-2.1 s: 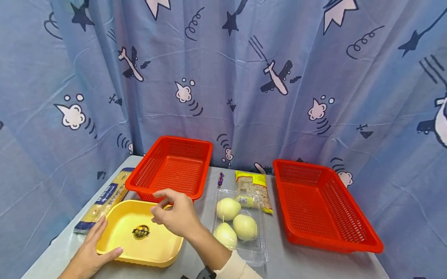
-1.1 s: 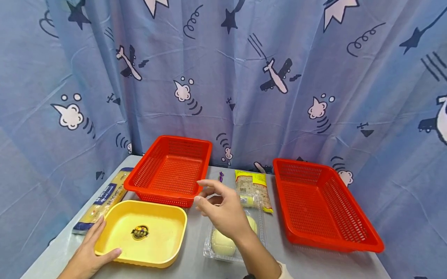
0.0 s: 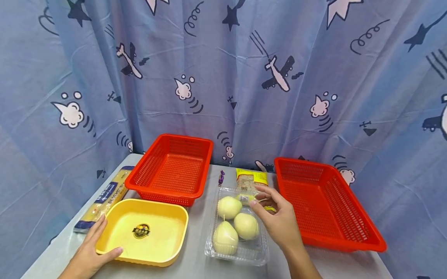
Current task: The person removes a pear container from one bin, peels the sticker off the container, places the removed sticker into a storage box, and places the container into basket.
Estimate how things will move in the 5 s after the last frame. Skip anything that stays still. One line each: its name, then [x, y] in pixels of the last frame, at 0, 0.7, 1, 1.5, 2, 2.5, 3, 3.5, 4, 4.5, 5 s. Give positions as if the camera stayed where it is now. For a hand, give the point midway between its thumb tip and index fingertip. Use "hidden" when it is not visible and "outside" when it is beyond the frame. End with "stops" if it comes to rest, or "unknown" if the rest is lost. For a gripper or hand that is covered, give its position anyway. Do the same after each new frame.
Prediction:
left hand: [122, 229] [122, 229] [122, 230] [121, 229] [121, 229] [121, 221] [133, 210] [146, 204] [174, 197] [206, 198] [228, 201]
right hand: [259, 194] [274, 206] [272, 211] [267, 215] [262, 216] stops

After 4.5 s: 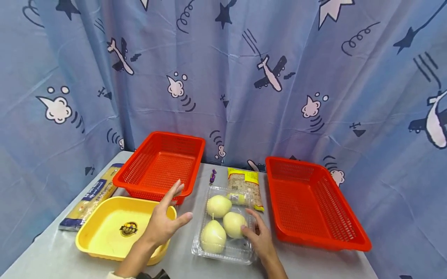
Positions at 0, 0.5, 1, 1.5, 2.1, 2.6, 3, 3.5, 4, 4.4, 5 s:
clear plastic container of pears: [226, 222] [226, 222] [226, 222] [226, 222] [226, 223] [226, 221] [228, 210] [219, 192] [201, 175] [185, 162] [168, 157]
left hand: [193, 196] [216, 200] [224, 209] [224, 213] [224, 215] [223, 211] [224, 199] [216, 181] [198, 165] [181, 153] [165, 147]
right hand: [251, 216] [251, 217] [251, 217] [251, 217] [251, 218] [250, 217] [252, 204] [247, 186] [229, 170] [211, 156] [193, 151]

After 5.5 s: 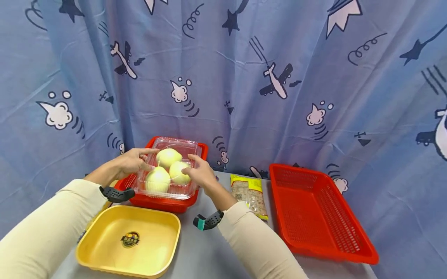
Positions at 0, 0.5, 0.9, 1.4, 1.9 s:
clear plastic container of pears: [170, 167] [168, 169] [166, 172] [169, 174] [168, 177]
left hand: [165, 159] [162, 162] [161, 166] [163, 168] [163, 171]
right hand: [194, 162] [189, 164] [189, 167] [188, 170] [184, 179]

